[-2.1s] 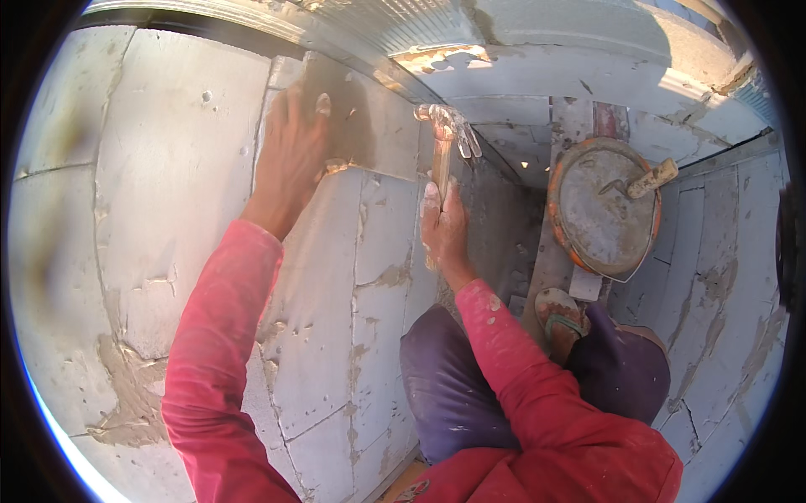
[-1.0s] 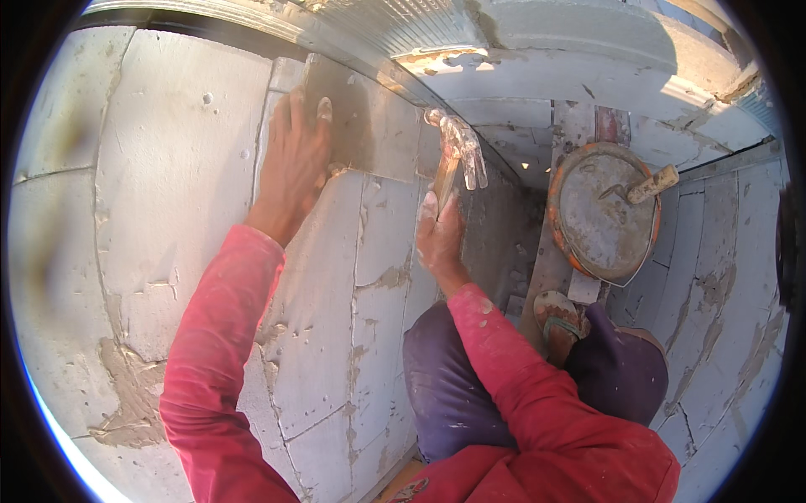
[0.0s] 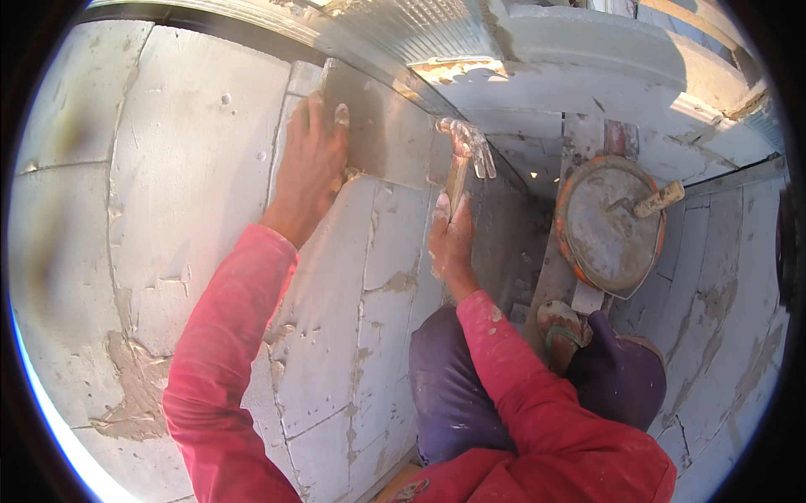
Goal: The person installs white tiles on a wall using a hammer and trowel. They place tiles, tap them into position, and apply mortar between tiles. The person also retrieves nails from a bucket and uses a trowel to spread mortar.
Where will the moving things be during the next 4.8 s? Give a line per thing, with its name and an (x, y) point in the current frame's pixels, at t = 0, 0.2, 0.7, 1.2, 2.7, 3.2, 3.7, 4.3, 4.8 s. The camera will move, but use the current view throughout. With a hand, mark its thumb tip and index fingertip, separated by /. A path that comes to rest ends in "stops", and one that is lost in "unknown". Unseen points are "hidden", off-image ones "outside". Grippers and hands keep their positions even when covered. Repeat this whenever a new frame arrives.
claw hammer with wooden handle: (458, 170) (435, 171) (457, 173) (465, 174) (437, 176) (458, 169) (450, 170) (456, 170) (443, 153)
left hand: (338, 154)/(340, 103) (343, 157)/(339, 108) (345, 167)/(340, 111) (349, 162)/(345, 107) (350, 157)/(340, 107) (353, 160)/(341, 105) (346, 155)/(340, 105) (336, 148)/(339, 106) (340, 157)/(337, 104)
right hand: (438, 198)/(443, 196) (433, 199)/(441, 196) (441, 205)/(449, 198) (442, 199)/(449, 195) (433, 196)/(439, 195) (442, 193)/(444, 195) (437, 193)/(442, 193) (435, 195)/(439, 196) (417, 185)/(418, 184)

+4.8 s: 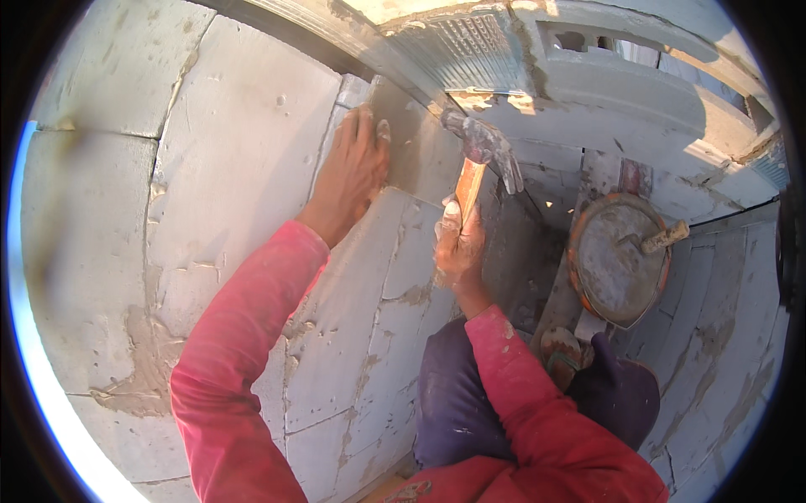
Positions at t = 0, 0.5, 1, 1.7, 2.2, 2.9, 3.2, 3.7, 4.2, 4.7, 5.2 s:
claw hammer with wooden handle: (472, 179) (447, 181) (468, 181) (485, 193) (451, 194) (474, 201) (465, 199) (420, 194) (460, 199) (417, 188) (461, 198)
left hand: (376, 171)/(379, 121) (381, 172)/(378, 120) (382, 175)/(379, 125) (343, 194)/(305, 82) (38, 287)/(54, 237) (43, 282)/(57, 237) (48, 284)/(55, 236) (43, 284)/(59, 239) (42, 285)/(61, 244) stops
right hand: (446, 206)/(445, 205) (442, 213)/(443, 210) (448, 214)/(446, 215) (452, 227)/(460, 222) (420, 223)/(428, 230) (418, 216)/(424, 223) (411, 217)/(413, 227) (402, 217)/(401, 229) (412, 215)/(411, 223) (406, 210)/(399, 222) (414, 210)/(405, 217)

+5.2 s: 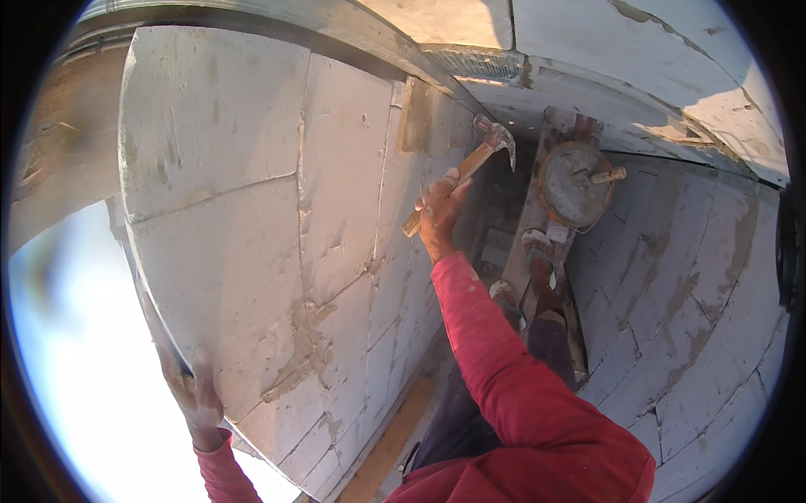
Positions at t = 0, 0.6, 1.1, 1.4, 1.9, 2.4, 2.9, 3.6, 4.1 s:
claw hammer with wooden handle: (474, 161) (456, 158) (437, 156) (438, 158) (457, 160) (536, 206) (623, 234) (543, 281) hidden
right hand: (443, 171)/(435, 175) (438, 171)/(432, 179) (430, 169)/(424, 177) (430, 170)/(425, 179) (445, 171)/(436, 180) (518, 207)/(517, 213) (614, 248)/(621, 251) (528, 309)/(556, 269) (507, 383)/(517, 350)

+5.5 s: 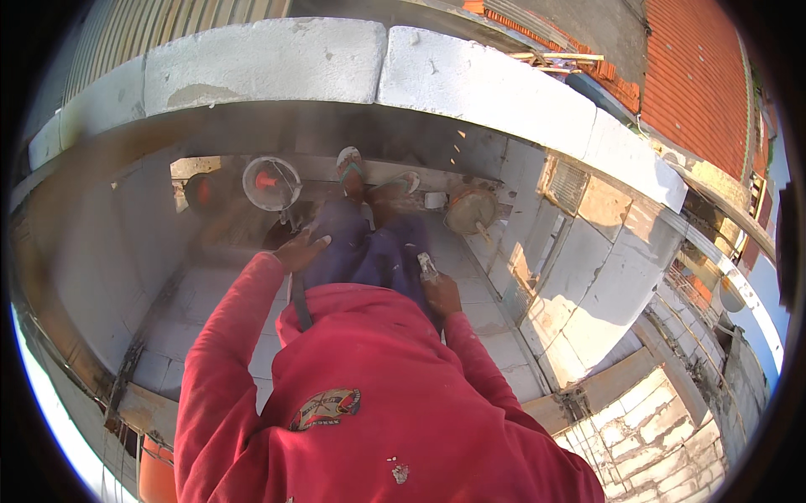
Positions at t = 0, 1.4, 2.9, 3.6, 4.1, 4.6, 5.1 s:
claw hammer with wooden handle: (429, 272) (417, 237) (436, 195) stops
left hand: (328, 240)/(316, 234) (410, 164)/(411, 154) (326, 146)/(325, 141) (317, 149)/(316, 144) (340, 142)/(340, 137) (391, 141)/(392, 137) (410, 139)/(410, 135)
right hand: (423, 279)/(427, 279) (413, 238)/(418, 239) (430, 199)/(441, 199) (432, 198)/(443, 198) (428, 198)/(441, 198) (426, 200)/(439, 200) (424, 204)/(438, 203)

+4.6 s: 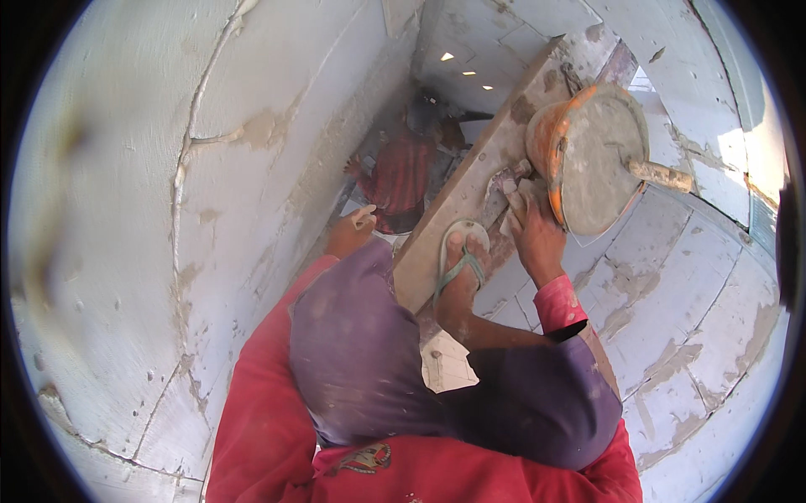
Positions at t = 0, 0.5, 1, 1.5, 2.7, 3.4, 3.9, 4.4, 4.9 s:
long mortar-stained wooden board: hidden (419, 133) (421, 147) (379, 144) hidden hidden hidden hidden hidden
left hand: (372, 219)/(371, 207) (383, 186)/(379, 176) (411, 155)/(411, 119) (366, 167)/(357, 139) unknown

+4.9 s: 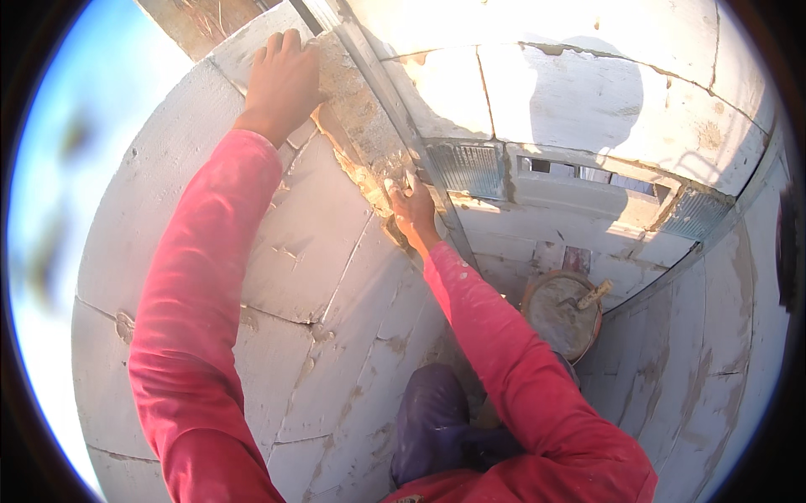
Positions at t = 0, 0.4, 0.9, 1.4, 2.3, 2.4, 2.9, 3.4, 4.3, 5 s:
long mortar-stained wooden board: (358, 123) (370, 143) (379, 140) (405, 138) (438, 153) (438, 164) (438, 163) (432, 162) (430, 174) (431, 171)
left hand: (318, 89)/(308, 51) (332, 100)/(324, 81) (433, 163)/(410, 122) (389, 400)/(380, 387) outside outside outside outside outside outside
right hand: (387, 185)/(405, 168) (399, 192)/(413, 171) (402, 188)/(415, 151) (410, 188)/(404, 158) (438, 122)/(417, 116) (435, 135)/(411, 130) (429, 132)/(406, 124) (418, 138)/(397, 129) (415, 158)/(398, 145) (418, 157)/(403, 140)

